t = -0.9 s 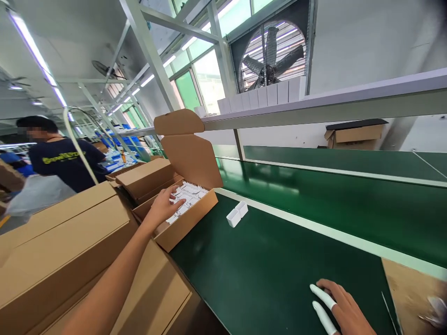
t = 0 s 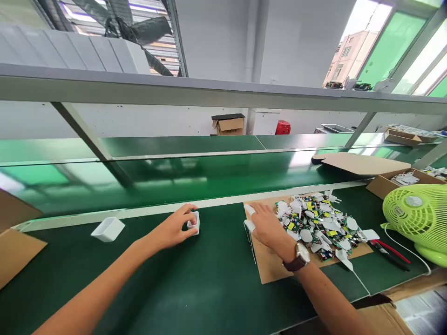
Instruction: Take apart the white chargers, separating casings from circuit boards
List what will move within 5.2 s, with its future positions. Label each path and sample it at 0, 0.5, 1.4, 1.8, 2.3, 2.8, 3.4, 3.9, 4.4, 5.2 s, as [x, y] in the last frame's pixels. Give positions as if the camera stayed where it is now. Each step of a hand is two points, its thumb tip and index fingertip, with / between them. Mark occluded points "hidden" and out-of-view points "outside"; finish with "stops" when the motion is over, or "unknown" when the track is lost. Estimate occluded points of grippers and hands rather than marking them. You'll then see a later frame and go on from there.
white charger casing: [193, 222] [199, 220] [185, 230] [183, 230] [182, 232] [184, 232] [193, 233] [194, 236] stops
circuit board with white plug cap: [264, 208] [264, 199] [209, 233] [206, 236] [212, 225] [221, 224] [204, 230] stops
left hand: [199, 229]/[191, 230] [205, 228]/[202, 217] [188, 237]/[187, 225] [184, 238]/[185, 224] [183, 241]/[186, 218] [187, 242]/[185, 216] [194, 241]/[192, 217] [197, 243]/[200, 223] stops
right hand: [252, 223]/[247, 217] [267, 205]/[258, 198] [215, 224]/[208, 222] [218, 233]/[206, 230] [221, 234]/[214, 217] [226, 231]/[222, 217] [217, 239]/[206, 219] [217, 245]/[205, 220] [217, 243]/[205, 220] [216, 239]/[206, 218]

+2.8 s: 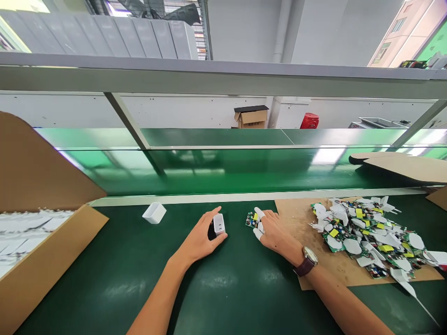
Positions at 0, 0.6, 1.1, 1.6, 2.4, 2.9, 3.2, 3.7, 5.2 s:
white charger casing: [219, 224] [227, 226] [228, 230] [229, 231] [229, 231] [230, 232] [230, 232] [239, 235] [237, 236]
circuit board with white plug cap: [254, 221] [245, 227] [244, 228] [244, 229] [244, 227] [244, 228] [244, 228] [237, 228] [236, 228]
left hand: [223, 234]/[220, 208] [230, 234]/[228, 210] [233, 237]/[236, 217] [234, 237]/[237, 218] [234, 238]/[237, 218] [234, 237]/[237, 218] [235, 238]/[238, 218] [236, 237]/[233, 210] [231, 224]/[228, 210]
right hand: [259, 228]/[254, 213] [256, 236]/[248, 216] [255, 242]/[246, 217] [254, 241]/[246, 217] [254, 237]/[249, 215] [254, 239]/[248, 217] [254, 239]/[248, 217] [251, 235]/[245, 225] [246, 240]/[237, 231]

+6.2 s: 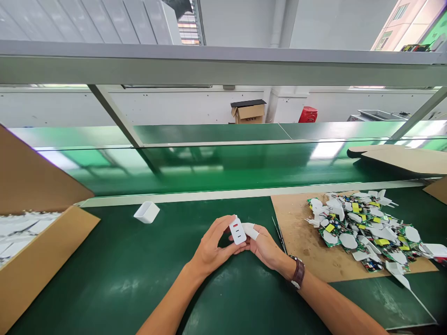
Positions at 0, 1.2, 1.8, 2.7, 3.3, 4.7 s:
circuit board with white plug cap: hidden [234, 223] [238, 212] [238, 215] [234, 220] [232, 218]
left hand: [240, 240]/[236, 219] [234, 248]/[218, 203] [240, 242]/[224, 207] [243, 248]/[221, 204] [243, 249]/[219, 204] [243, 249]/[226, 213]
right hand: [242, 225]/[232, 231] [243, 234]/[233, 227] [245, 222]/[238, 221] [243, 233]/[237, 223] [246, 233]/[235, 225] [240, 229]/[232, 229]

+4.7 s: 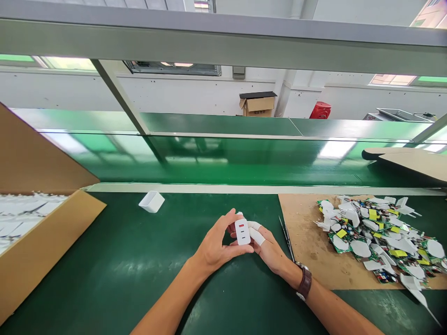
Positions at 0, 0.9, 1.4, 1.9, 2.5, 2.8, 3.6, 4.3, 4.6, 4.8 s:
left hand: [249, 250]/[234, 211] [248, 246]/[224, 200] [248, 247]/[226, 200] [242, 239]/[230, 209] [244, 239]/[234, 209] [245, 240]/[233, 209] [246, 242]/[235, 210] [245, 240]/[232, 202] [244, 234]/[248, 223] [244, 235]/[249, 231]
right hand: [248, 228]/[238, 227] [251, 238]/[241, 223] [251, 230]/[242, 221] [252, 224]/[241, 220] [250, 224]/[239, 223] [250, 225]/[238, 223] [251, 224]/[240, 221] [247, 236]/[250, 218] [242, 241]/[248, 209] [242, 242]/[245, 209]

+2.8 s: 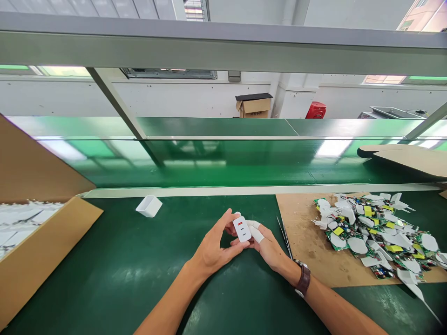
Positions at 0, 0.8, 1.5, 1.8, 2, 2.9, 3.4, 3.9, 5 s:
white charger casing: [242, 230] [242, 230] [242, 226] [242, 228] [242, 229] [265, 208] [274, 202] stops
white charger casing: [149, 206] [149, 206] [149, 206] [149, 206] [149, 206] [149, 206] [149, 206] [157, 205] [222, 218]
circuit board with white plug cap: [237, 215] [238, 213] [238, 217] [240, 218] [241, 221] [264, 201] [275, 196] stops
left hand: [242, 241]/[230, 210] [244, 243]/[231, 211] [243, 241]/[230, 203] [242, 235]/[245, 224] [242, 236]/[247, 232] [267, 212]/[265, 206] [263, 211]/[264, 197] [170, 205]/[161, 194] [227, 233]/[218, 202]
right hand: [247, 226]/[236, 224] [248, 225]/[238, 223] [245, 237]/[248, 219] [240, 242]/[246, 210] [240, 243]/[243, 210] [237, 258]/[239, 258] [238, 255]/[239, 256] [239, 262]/[240, 259] [300, 243]/[289, 221]

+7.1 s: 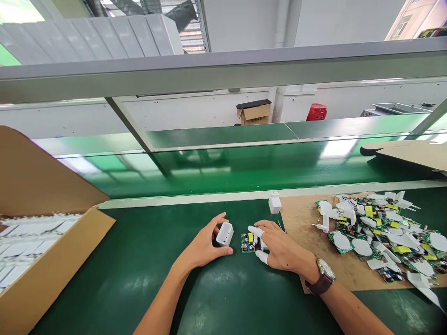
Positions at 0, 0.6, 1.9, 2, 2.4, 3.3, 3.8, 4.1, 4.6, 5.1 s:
white charger casing: [225, 234] [230, 232] [235, 232] [235, 233] [237, 233] [237, 232] [237, 231] [237, 232] [238, 232] [240, 237]
circuit board with white plug cap: [251, 242] [244, 234] [246, 235] [246, 235] [246, 235] [247, 234] [246, 234] [246, 235] [246, 234] [240, 231]
left hand: [232, 249]/[226, 216] [235, 240]/[236, 218] [232, 238]/[241, 221] [233, 238]/[241, 221] [234, 239]/[241, 221] [235, 238]/[241, 220] [235, 238]/[242, 220] [235, 239]/[242, 220] [236, 240]/[242, 221] [242, 241]/[242, 223]
right hand: [260, 250]/[247, 232] [255, 243]/[245, 222] [257, 245]/[244, 224] [257, 245]/[244, 224] [256, 244]/[244, 224] [258, 243]/[245, 225] [257, 246]/[244, 225] [257, 246]/[243, 226] [255, 246]/[245, 224] [259, 232]/[252, 223]

